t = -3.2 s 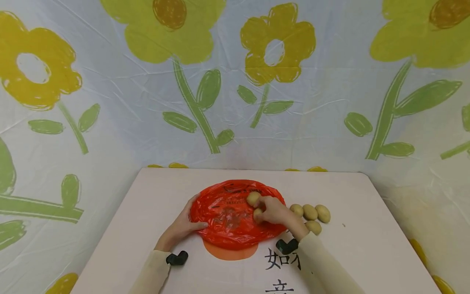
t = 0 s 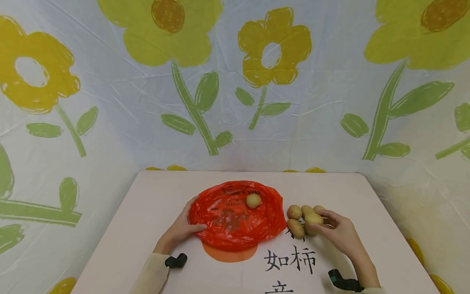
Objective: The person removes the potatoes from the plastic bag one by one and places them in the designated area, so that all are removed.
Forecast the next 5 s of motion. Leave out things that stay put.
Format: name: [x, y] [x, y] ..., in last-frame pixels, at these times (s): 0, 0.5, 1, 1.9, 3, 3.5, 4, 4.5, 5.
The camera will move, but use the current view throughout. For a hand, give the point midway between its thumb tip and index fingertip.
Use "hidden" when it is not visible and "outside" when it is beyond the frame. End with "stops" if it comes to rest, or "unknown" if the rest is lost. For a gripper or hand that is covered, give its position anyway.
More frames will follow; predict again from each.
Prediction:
small yellow potato: [314, 220] [325, 225] [329, 228] stops
right hand: [315, 219] [327, 224] [330, 227] [333, 225] [294, 187] [262, 187] [244, 192] [248, 195] [250, 199]

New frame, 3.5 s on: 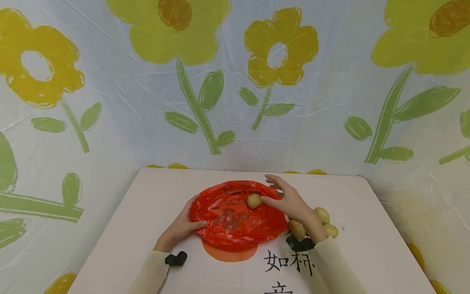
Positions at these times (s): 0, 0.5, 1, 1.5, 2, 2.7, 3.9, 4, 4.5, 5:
small yellow potato: [254, 201] [253, 201] [253, 201] [254, 201] [254, 201] [254, 200] [300, 197] [309, 199] [334, 212] [340, 220]
right hand: [264, 188] [246, 192] [250, 196] [251, 200] [253, 201] [253, 201] [302, 197] [310, 199] [337, 211] [342, 220]

